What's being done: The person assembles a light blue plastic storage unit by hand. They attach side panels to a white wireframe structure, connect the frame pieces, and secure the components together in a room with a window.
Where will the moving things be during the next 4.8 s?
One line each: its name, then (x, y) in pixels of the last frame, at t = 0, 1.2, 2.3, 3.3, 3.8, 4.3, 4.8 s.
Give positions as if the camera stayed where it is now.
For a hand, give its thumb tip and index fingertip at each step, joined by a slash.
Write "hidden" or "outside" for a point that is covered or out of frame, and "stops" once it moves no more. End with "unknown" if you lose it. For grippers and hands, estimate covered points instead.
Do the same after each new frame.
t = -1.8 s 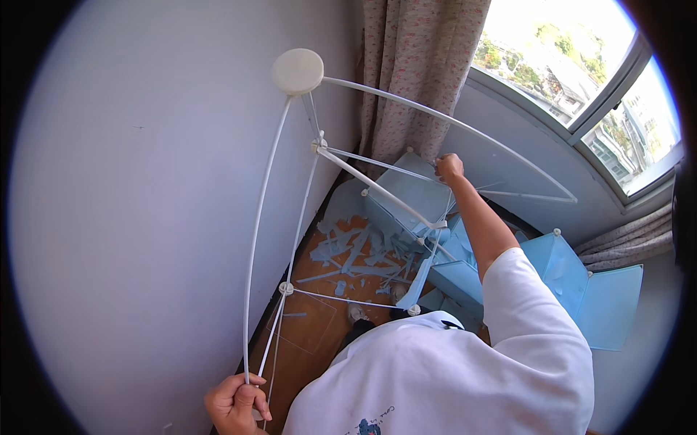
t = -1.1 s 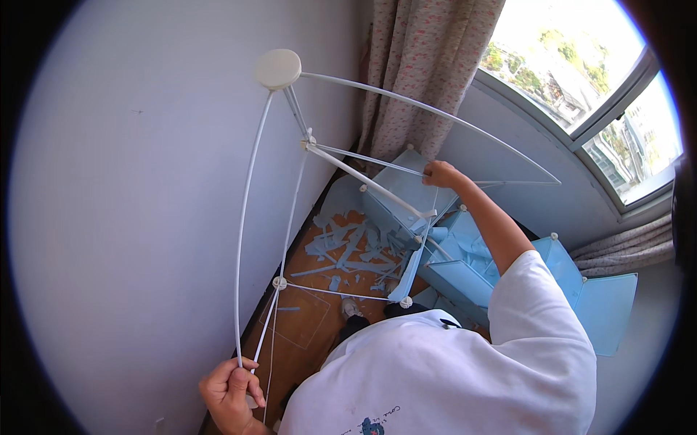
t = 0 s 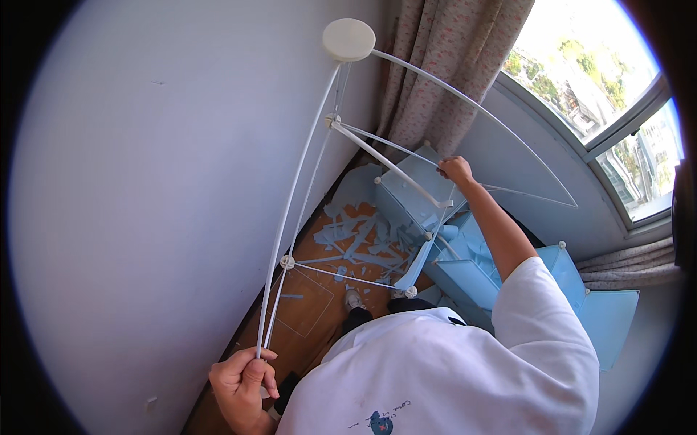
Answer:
white wire frame with round connectors: (354, 196) (343, 212) (333, 230) (353, 239) (324, 257) (320, 264) (332, 251)
left hand: (258, 357)/(267, 360) (232, 319)/(243, 324) (247, 300)/(249, 304) (289, 226)/(298, 231) (343, 203)/(348, 204) (313, 216)/(315, 225) (326, 194)/(328, 191)
right hand: (439, 162)/(438, 170) (434, 173)/(432, 171) (416, 159)/(408, 146) (366, 181)/(365, 177) (347, 210)/(344, 202) (345, 199)/(343, 197) (348, 187)/(345, 184)

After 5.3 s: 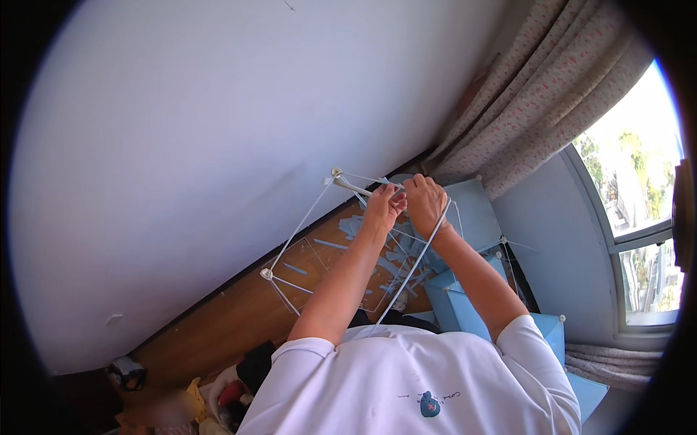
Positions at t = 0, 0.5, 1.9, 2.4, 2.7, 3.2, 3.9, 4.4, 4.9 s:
white wire frame with round connectors: (365, 239) (361, 236) (364, 233) (358, 238) (360, 230) (418, 230) (416, 222) (352, 250) (237, 274)
left hand: (390, 183)/(390, 185) (387, 179)/(383, 180) (377, 173)/(373, 177) (343, 164)/(343, 173) (306, 174)/(315, 179) (404, 218)/(406, 233) (362, 222)/(364, 243) (298, 254)/(299, 267) (264, 273)/(254, 267)
right hand: (410, 198)/(411, 191) (405, 194)/(403, 191) (398, 187)/(397, 186) (389, 188)/(388, 185) (398, 181)/(396, 178) (392, 181)/(392, 176) (443, 224)/(443, 219) (389, 227)/(392, 221) (318, 252)/(324, 251)

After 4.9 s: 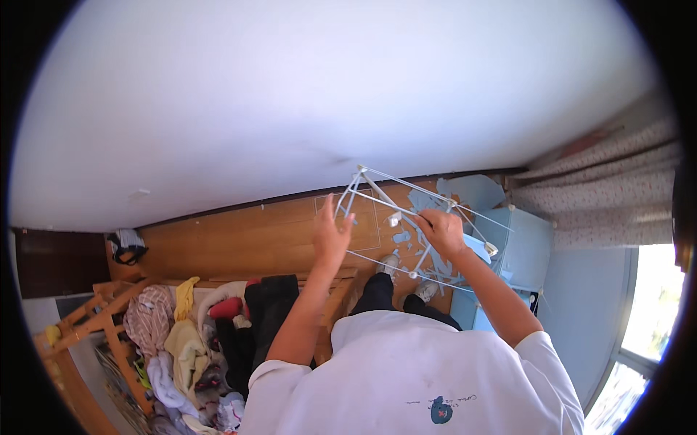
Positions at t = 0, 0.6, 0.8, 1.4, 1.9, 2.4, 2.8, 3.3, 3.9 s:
white wire frame with round connectors: (397, 223) (405, 232) (408, 239) (332, 238) (303, 242) (330, 224) (330, 224) (330, 224) hidden
left hand: (352, 214)/(343, 203) (408, 227)/(404, 227) (409, 224)/(409, 221) (322, 301)/(315, 295) (325, 294)/(319, 291) (316, 298)/(315, 295) (312, 301)/(310, 299) (312, 295)/(311, 294) (290, 298)/(294, 296)
right hand: (419, 219)/(424, 220) (418, 232)/(424, 229) (421, 229)/(427, 229) (419, 220)/(425, 223) (428, 213)/(430, 211) (443, 235)/(452, 232) (456, 225)/(463, 225) (399, 155)/(399, 154) (152, 158)/(149, 158)

